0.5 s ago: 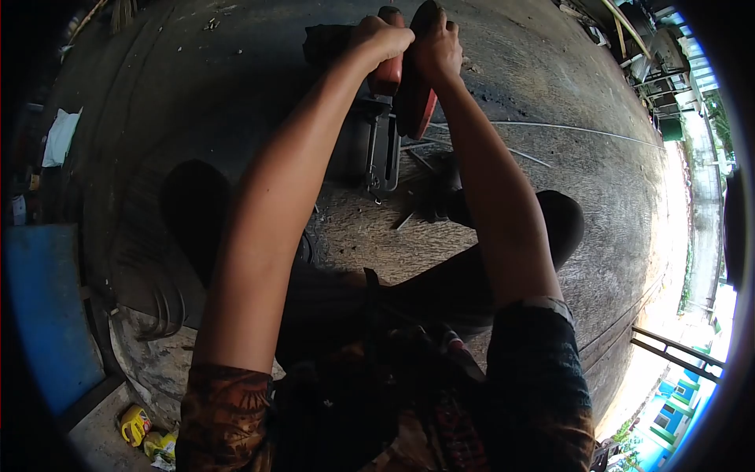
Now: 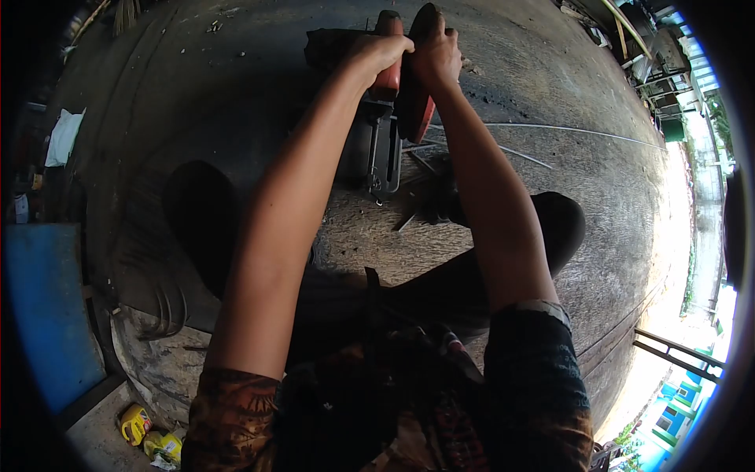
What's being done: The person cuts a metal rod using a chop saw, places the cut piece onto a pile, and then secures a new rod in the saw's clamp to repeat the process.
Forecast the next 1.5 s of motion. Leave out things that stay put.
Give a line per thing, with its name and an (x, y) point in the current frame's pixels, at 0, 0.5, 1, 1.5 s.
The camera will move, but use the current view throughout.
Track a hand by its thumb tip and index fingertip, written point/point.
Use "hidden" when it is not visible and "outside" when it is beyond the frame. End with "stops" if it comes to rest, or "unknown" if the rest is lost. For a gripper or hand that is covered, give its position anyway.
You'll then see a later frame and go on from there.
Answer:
red chop saw head: (400, 67) (400, 70) (397, 82) (392, 95)
left hand: (414, 47)/(395, 53) (406, 53)/(390, 62) (404, 76)/(387, 93) (397, 105)/(391, 118)
right hand: (409, 47)/(441, 16) (410, 47)/(441, 14) (414, 57)/(445, 28) (413, 82)/(439, 54)

